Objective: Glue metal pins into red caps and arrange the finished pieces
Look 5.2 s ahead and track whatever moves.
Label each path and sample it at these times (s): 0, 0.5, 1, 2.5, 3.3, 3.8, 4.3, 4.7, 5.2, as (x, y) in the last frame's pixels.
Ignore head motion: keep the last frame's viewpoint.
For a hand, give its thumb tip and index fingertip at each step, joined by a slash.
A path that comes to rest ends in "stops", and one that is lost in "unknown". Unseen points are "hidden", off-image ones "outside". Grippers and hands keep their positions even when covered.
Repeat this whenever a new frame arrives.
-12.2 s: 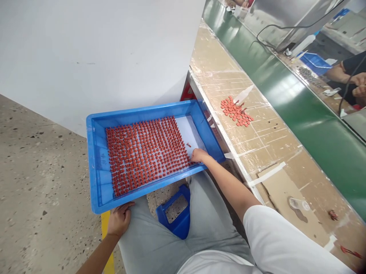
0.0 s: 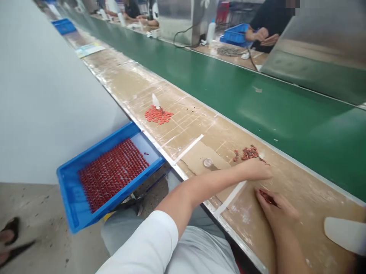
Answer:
handful of red capped pins: (268, 198) (266, 197) (248, 186) (146, 146) (142, 150) stops
red cap with metal pin: hidden hidden hidden hidden hidden (144, 154) (150, 161) stops
left hand: (264, 174)/(263, 176) (266, 167)/(270, 169) (152, 183)/(150, 178) (144, 142)/(144, 140) (107, 231)/(109, 226) (107, 226)/(111, 224) unknown
right hand: (258, 192)/(262, 190) (257, 190)/(261, 189) (236, 176)/(242, 174) (147, 146)/(148, 147) (143, 151)/(143, 149) (143, 156)/(146, 156) (151, 162)/(151, 162) (153, 161)/(150, 161) (152, 163)/(149, 164)

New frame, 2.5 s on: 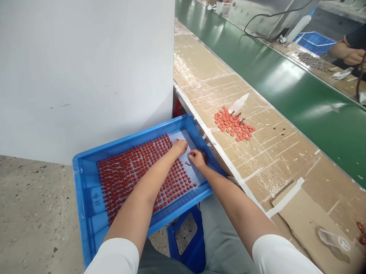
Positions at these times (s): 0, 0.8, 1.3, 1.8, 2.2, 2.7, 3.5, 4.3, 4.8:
handful of red capped pins: (192, 155) (193, 163) stops
red cap with metal pin: hidden hidden (186, 165) (193, 177) (194, 176) (192, 179) (193, 179) (191, 180) (191, 181)
left hand: (189, 149)/(188, 145) outside (129, 259)/(132, 253) unknown
right hand: (190, 154)/(190, 155) (191, 164)/(190, 160) (187, 168)/(188, 167) (196, 180)/(194, 178) (199, 180)/(192, 176) (196, 182)/(191, 180) (194, 179)/(195, 178) (194, 183)/(192, 180) (195, 184)/(192, 179)

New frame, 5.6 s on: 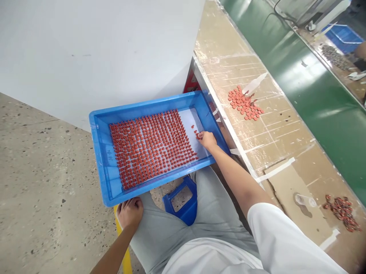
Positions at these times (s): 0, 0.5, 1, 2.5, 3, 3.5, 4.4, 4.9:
red cap with metal pin: (198, 136) (198, 142) (195, 146) hidden hidden hidden hidden hidden
red cap with metal pin: hidden hidden hidden hidden (198, 137) (194, 145) (194, 145) hidden
right hand: (200, 140)/(199, 136) (199, 144)/(198, 142) (200, 149)/(195, 145) (200, 146)/(196, 143) (199, 141)/(198, 138) (196, 146)/(195, 143) (197, 148)/(193, 145) (199, 144)/(196, 140)

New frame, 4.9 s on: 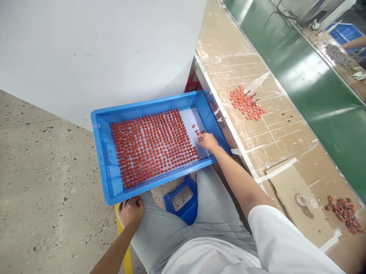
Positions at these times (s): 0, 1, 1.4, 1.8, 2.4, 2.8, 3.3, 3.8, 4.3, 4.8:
red cap with metal pin: (196, 132) (196, 132) (196, 132) (196, 132) (197, 132) (196, 130) (192, 138) (191, 138) stops
right hand: (200, 143)/(197, 140) (196, 142)/(196, 140) (198, 143)/(195, 141) (197, 144)/(193, 143) (199, 138)/(196, 136) (196, 132)/(196, 130) (194, 140)/(191, 138) stops

